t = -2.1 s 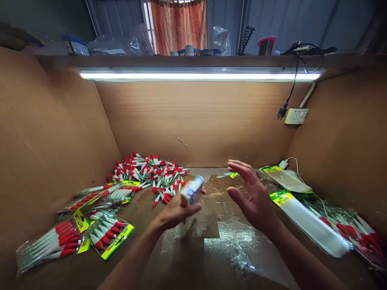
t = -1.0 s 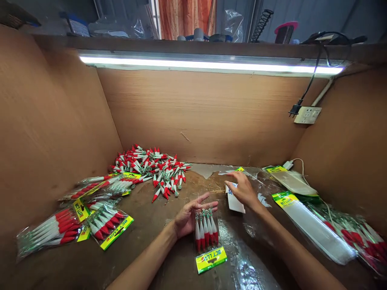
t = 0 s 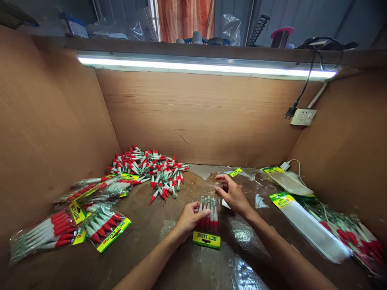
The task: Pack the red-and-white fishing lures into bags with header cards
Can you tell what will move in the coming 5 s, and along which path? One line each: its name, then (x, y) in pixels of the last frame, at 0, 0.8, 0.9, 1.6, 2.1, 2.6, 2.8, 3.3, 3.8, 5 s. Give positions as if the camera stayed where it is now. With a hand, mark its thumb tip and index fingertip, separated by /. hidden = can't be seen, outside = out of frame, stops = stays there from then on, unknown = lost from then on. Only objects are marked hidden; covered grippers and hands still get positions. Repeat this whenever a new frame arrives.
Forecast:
right hand: (217, 189)/(214, 181) (214, 198)/(213, 202) (214, 199)/(213, 203) (214, 200)/(210, 203) (215, 199)/(216, 203) (214, 199)/(211, 201) (214, 198)/(211, 201) (213, 202)/(209, 202) (213, 199)/(211, 201) (212, 205)/(212, 207)

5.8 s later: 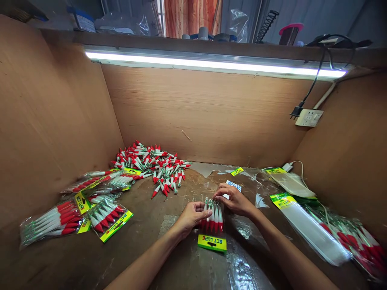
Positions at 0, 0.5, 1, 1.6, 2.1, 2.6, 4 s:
bag of lures with yellow header card: (212, 225) (207, 223) (210, 219) (207, 230) (211, 244) (209, 219) (210, 251)
right hand: (215, 198)/(214, 200) (215, 198)/(213, 199) (214, 198)/(212, 191) (212, 197)/(211, 192) (210, 202)/(209, 205) unknown

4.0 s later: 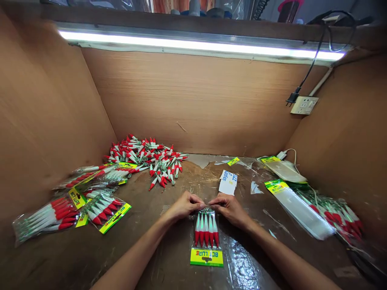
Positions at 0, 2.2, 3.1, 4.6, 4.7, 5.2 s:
white cardboard sleeve with blue lettering: (228, 183) (226, 185) (183, 203) (188, 208) stops
bag of lures with yellow header card: (207, 236) (86, 174) stops
left hand: (206, 206)/(206, 210) (82, 174)/(68, 170) (187, 219)/(185, 192) (175, 193)/(172, 181) (174, 194)/(176, 186) (175, 196)/(177, 191)
right hand: (212, 206)/(209, 206) (231, 194)/(226, 184) (159, 157)/(157, 158) (199, 181)/(197, 182) (200, 182)/(197, 183) (203, 186)/(200, 183)

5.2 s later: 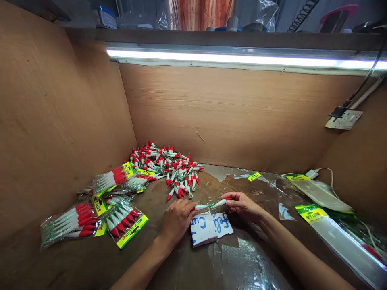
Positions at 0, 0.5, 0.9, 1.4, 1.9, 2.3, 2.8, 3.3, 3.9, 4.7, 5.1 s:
white cardboard sleeve with blue lettering: (211, 227) (212, 226) (211, 217) (210, 218) (219, 232) (220, 227) (213, 219) stops
red-and-white fishing lure: (221, 202) (226, 202) (224, 205) (216, 225) (220, 232) (223, 238) (220, 233) (218, 229) stops
red-and-white fishing lure: (201, 207) (186, 200) (186, 200) (186, 200) (180, 202) (198, 181) (221, 222) (218, 223) (216, 223) (220, 225) (218, 222)
red-and-white fishing lure: hidden hidden hidden hidden hidden hidden hidden hidden (192, 166) (226, 188) (223, 210)
left hand: (196, 211)/(198, 206) (207, 241)/(204, 204) (205, 233)/(204, 202) (206, 236)/(205, 203) (211, 250)/(210, 217) (208, 243)/(211, 211) (205, 233)/(206, 204) stops
right hand: (228, 204)/(223, 199) (232, 203)/(231, 203) (232, 202)/(228, 205) (220, 225)/(219, 228) (182, 202)/(182, 200) (199, 185)/(192, 183) (221, 219)/(219, 217) (210, 182)/(210, 184) (194, 170)/(193, 169) (232, 186)/(234, 191) (228, 211)/(227, 211)

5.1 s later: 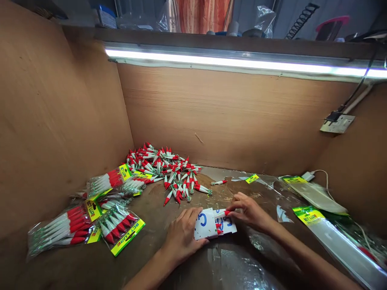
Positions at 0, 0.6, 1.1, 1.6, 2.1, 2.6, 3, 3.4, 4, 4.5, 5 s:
white cardboard sleeve with blue lettering: (214, 223) (214, 224) (214, 223) (213, 223) (209, 219) (211, 223) (215, 226) (219, 232) (211, 235) stops
red-and-white fishing lure: (219, 233) (220, 233) (219, 233) (219, 232) (215, 229) (217, 233) (220, 237) (224, 241) hidden hidden hidden
red-and-white fishing lure: (218, 226) (219, 228) (218, 228) (218, 226) (214, 223) (216, 227) (219, 230) (224, 235) hidden hidden hidden
red-and-white fishing lure: (223, 213) (218, 221) (217, 221) (217, 220) (214, 217) (216, 221) (219, 224) (223, 229) hidden hidden hidden
red-and-white fishing lure: (220, 182) (218, 182) (225, 178) (220, 211) (212, 212) (214, 215) (218, 218) (222, 222) hidden hidden hidden
red-and-white fishing lure: (203, 188) (203, 188) (203, 188) (203, 188) (203, 188) (199, 179) (227, 185) (217, 198) (199, 211) (201, 197) (192, 204)
red-and-white fishing lure: hidden hidden hidden hidden hidden hidden (224, 189) (214, 203) (197, 212) (198, 199) (187, 204)
left hand: (204, 240)/(204, 210) (204, 242)/(204, 209) (204, 241)/(204, 210) (204, 239)/(203, 209) (201, 237)/(200, 208) (203, 242)/(203, 210) (205, 245)/(206, 212) (207, 222)/(205, 202) (197, 212)/(200, 210) (195, 202)/(198, 207) (194, 206)/(199, 209)
right hand: (228, 214)/(227, 215) (224, 183)/(221, 181) (228, 180)/(225, 183) (228, 210)/(225, 211) (210, 188)/(210, 193) (204, 185)/(200, 180) (227, 185)/(226, 186) (219, 196)/(217, 196) (202, 211)/(203, 212) (210, 205)/(203, 206) (197, 211)/(197, 208)

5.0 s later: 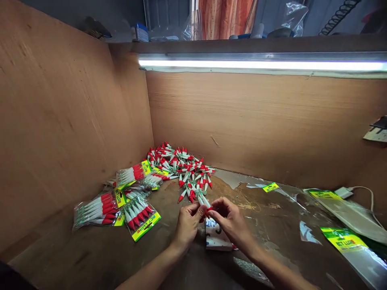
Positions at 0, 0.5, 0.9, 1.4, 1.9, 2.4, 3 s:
white cardboard sleeve with blue lettering: (219, 235) (219, 235) (219, 235) (219, 235) (232, 236) (241, 225) (249, 253)
red-and-white fishing lure: hidden hidden hidden (234, 247) (237, 247) (242, 238) (251, 268)
red-and-white fishing lure: hidden hidden hidden (234, 240) (236, 240) (241, 232) (251, 260)
red-and-white fishing lure: hidden hidden hidden (233, 234) (235, 234) (241, 226) (250, 252)
red-and-white fishing lure: hidden hidden hidden (232, 227) (234, 226) (240, 219) (250, 244)
red-and-white fishing lure: (206, 203) (208, 205) (210, 204) (223, 184) (244, 209) (249, 214) (248, 238)
red-and-white fishing lure: (201, 202) (203, 204) (203, 205) (197, 212) (201, 206) stops
left hand: (208, 206)/(212, 209) (209, 207)/(213, 212) (209, 207)/(211, 215) (200, 203)/(195, 210) (216, 252)/(225, 217) (215, 236)/(222, 208) (224, 268)/(233, 232)
right hand: (210, 211)/(210, 209) (209, 213)/(210, 212) (211, 210)/(213, 211) (226, 192)/(224, 192) (253, 215)/(249, 215) (261, 217)/(257, 215) (259, 210)/(255, 204)

